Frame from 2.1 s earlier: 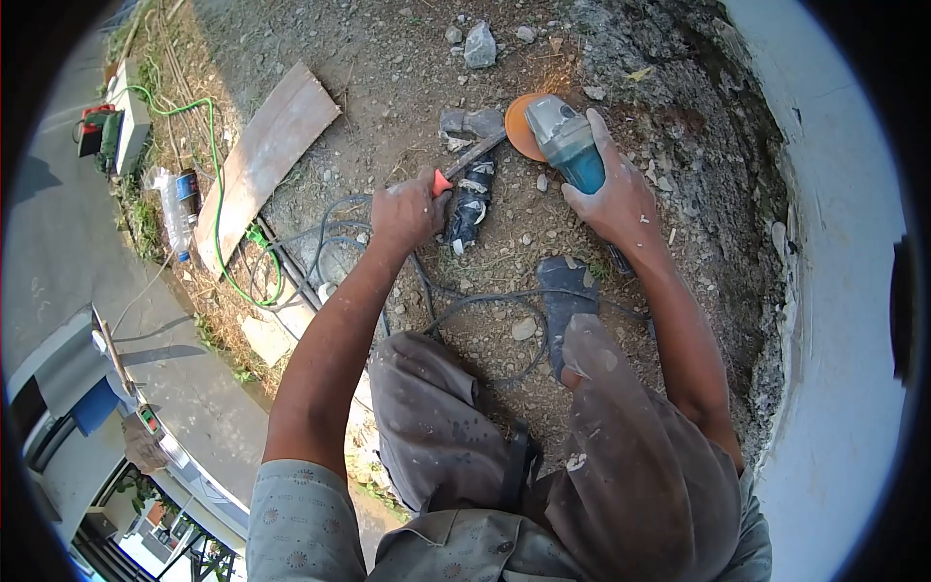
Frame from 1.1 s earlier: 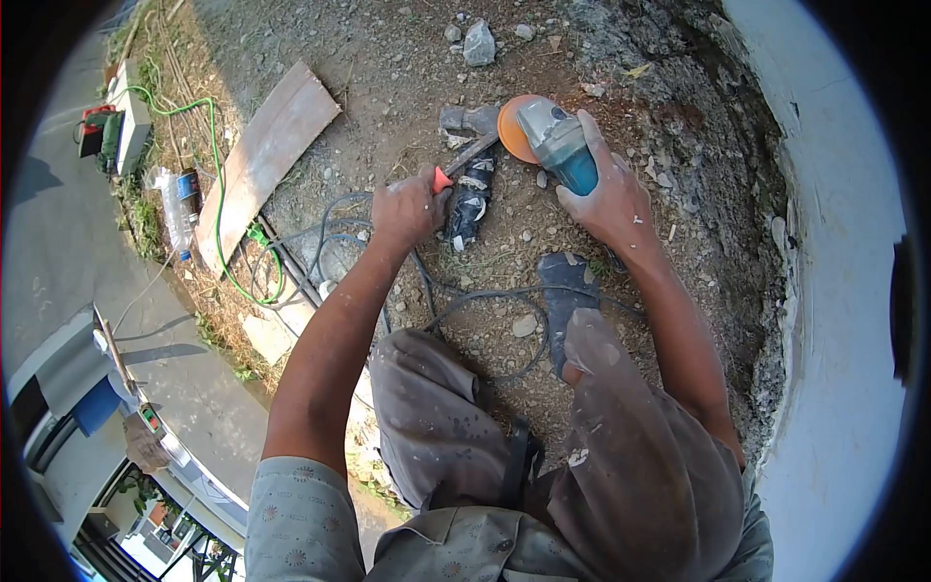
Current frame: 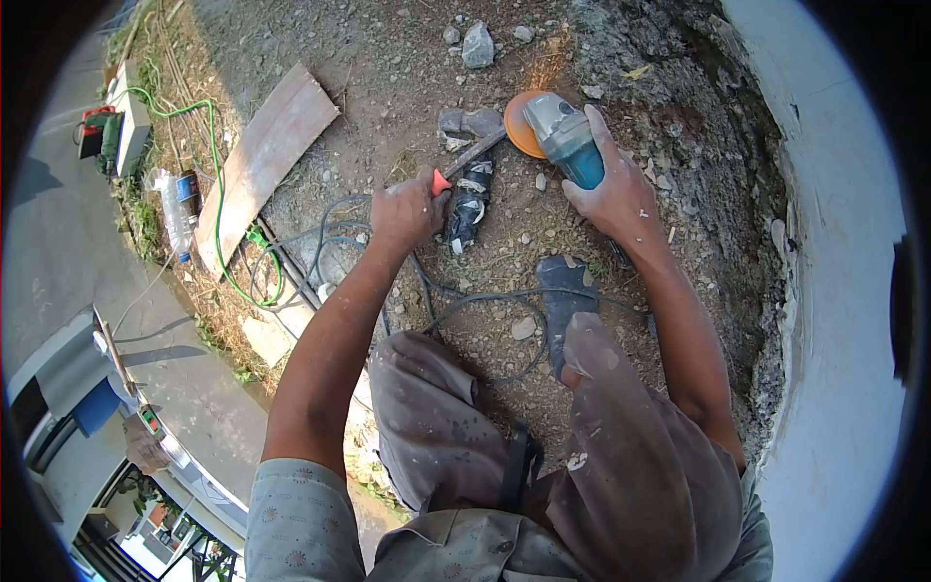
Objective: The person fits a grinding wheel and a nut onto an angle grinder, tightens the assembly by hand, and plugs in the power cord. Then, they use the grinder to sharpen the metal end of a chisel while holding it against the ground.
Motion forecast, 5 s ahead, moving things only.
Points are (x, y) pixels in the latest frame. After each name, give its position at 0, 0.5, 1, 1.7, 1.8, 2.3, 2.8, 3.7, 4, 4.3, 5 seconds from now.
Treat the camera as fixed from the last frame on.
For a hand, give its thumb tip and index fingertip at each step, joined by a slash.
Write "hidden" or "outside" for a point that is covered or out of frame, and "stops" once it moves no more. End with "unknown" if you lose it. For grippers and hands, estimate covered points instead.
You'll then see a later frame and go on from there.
teal angle grinder with orange disc: (567, 141) (562, 148) (556, 150) (559, 149) (563, 147) (603, 122) (561, 147) (562, 146) (565, 144) (583, 128) (566, 142)
right hand: (572, 184)/(595, 107) (571, 193)/(590, 114) (566, 197)/(583, 117) (570, 194)/(586, 114) (573, 192)/(588, 113) (599, 157)/(630, 90) (570, 194)/(589, 114) (570, 189)/(588, 111) (572, 187)/(592, 108) (583, 169)/(610, 96) (567, 188)/(596, 109)

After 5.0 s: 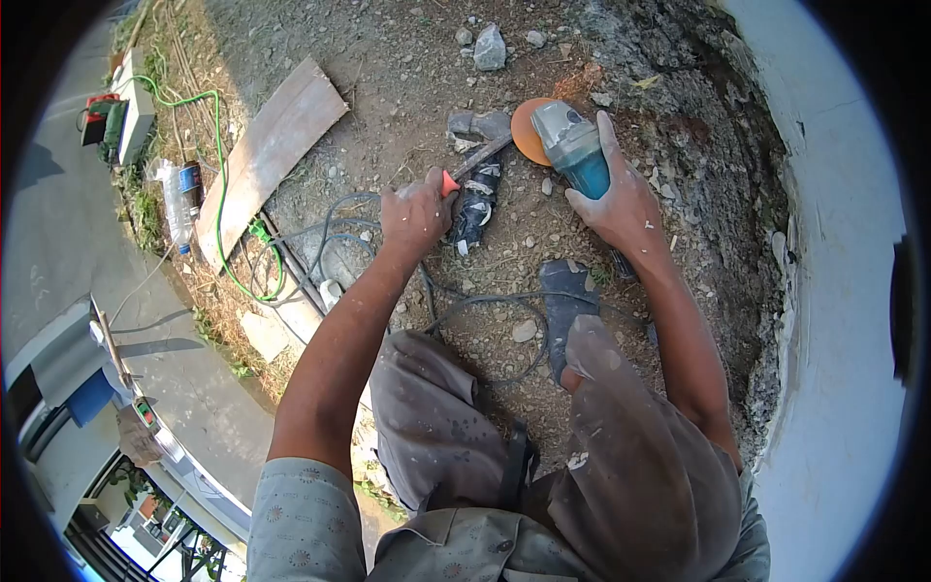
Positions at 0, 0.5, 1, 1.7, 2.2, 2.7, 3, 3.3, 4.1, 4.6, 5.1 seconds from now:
teal angle grinder with orange disc: (576, 148) (574, 152) (579, 151) (583, 143) (583, 144) (583, 142) (583, 141) (583, 141) (582, 134) stops
right hand: (575, 193)/(607, 117) (573, 198)/(609, 156) (575, 194)/(613, 152) stops

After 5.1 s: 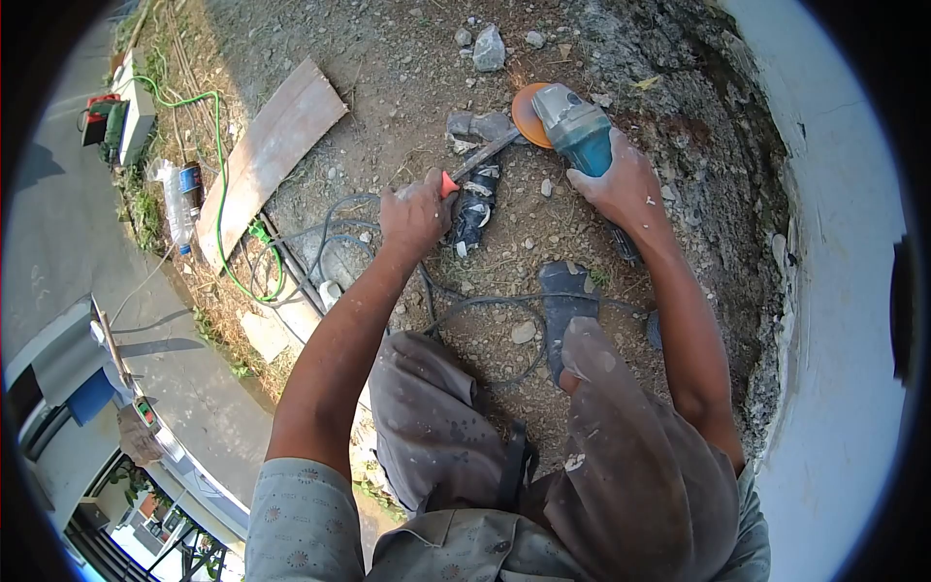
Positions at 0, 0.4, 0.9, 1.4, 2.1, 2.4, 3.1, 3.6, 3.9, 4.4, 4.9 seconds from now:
teal angle grinder with orange disc: (579, 131) (579, 131) (580, 132) (580, 134) (579, 134) (579, 135) (580, 134) (580, 135) (581, 136) (631, 144) (590, 147)
right hand: (577, 173)/(612, 139) (577, 174)/(612, 140) (577, 175)/(613, 141) (577, 178)/(612, 144) (575, 179)/(613, 140) (578, 177)/(612, 141) (579, 178)/(613, 144) (578, 179)/(611, 147) (576, 178)/(612, 144) (613, 181)/(652, 152) (582, 190)/(623, 150)

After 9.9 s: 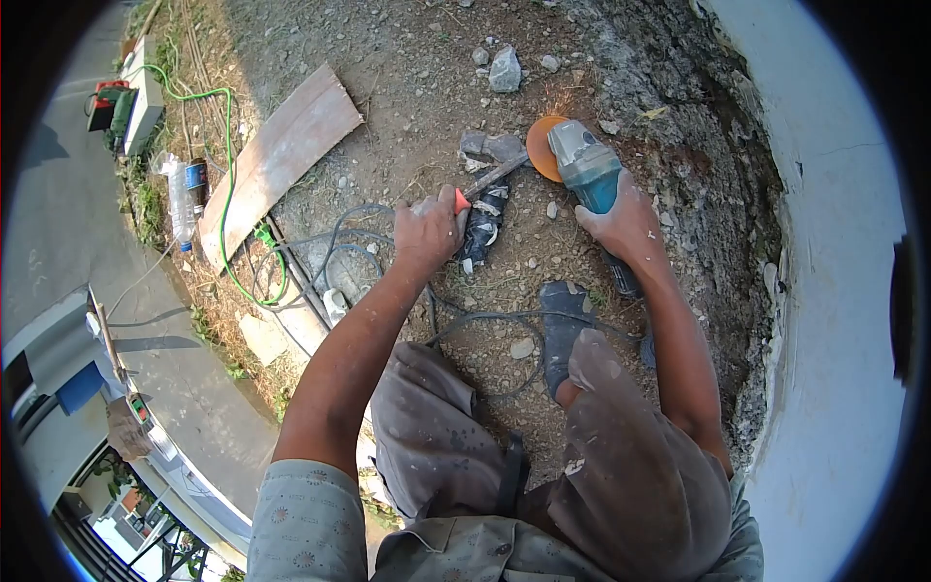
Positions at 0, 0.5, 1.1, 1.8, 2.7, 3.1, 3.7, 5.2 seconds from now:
teal angle grinder with orange disc: (591, 170) (591, 171) (591, 169) (590, 167) (641, 195) (626, 197) (601, 190) (573, 187)
right hand: (583, 211)/(620, 181) (583, 211)/(619, 181) (582, 209)/(620, 180) (584, 205)/(618, 178) (620, 224)/(657, 205) (608, 231)/(641, 209) (588, 228)/(624, 195) (567, 227)/(600, 199)

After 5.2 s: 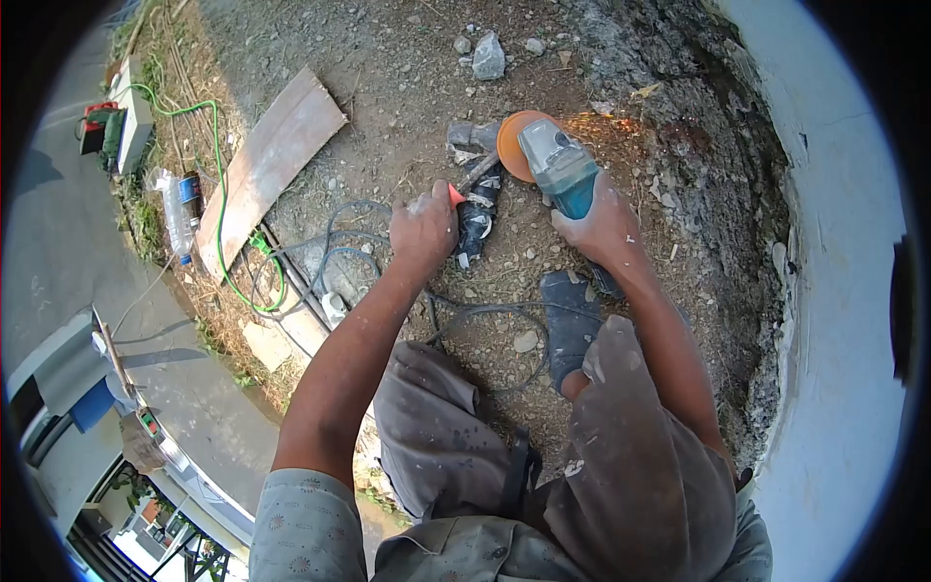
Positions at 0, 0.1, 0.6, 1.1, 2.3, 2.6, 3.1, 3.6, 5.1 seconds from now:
teal angle grinder with orange disc: (566, 172) (570, 171) (572, 169) (569, 171) (599, 160) (571, 171) (575, 162) (575, 161) (581, 152)
right hand: (561, 214)/(596, 183) (564, 212)/(599, 181) (565, 209)/(601, 178) (564, 212)/(599, 181) (585, 202)/(624, 172) (565, 210)/(600, 180) (565, 203)/(603, 172) (566, 203)/(604, 172) (571, 193)/(609, 162)

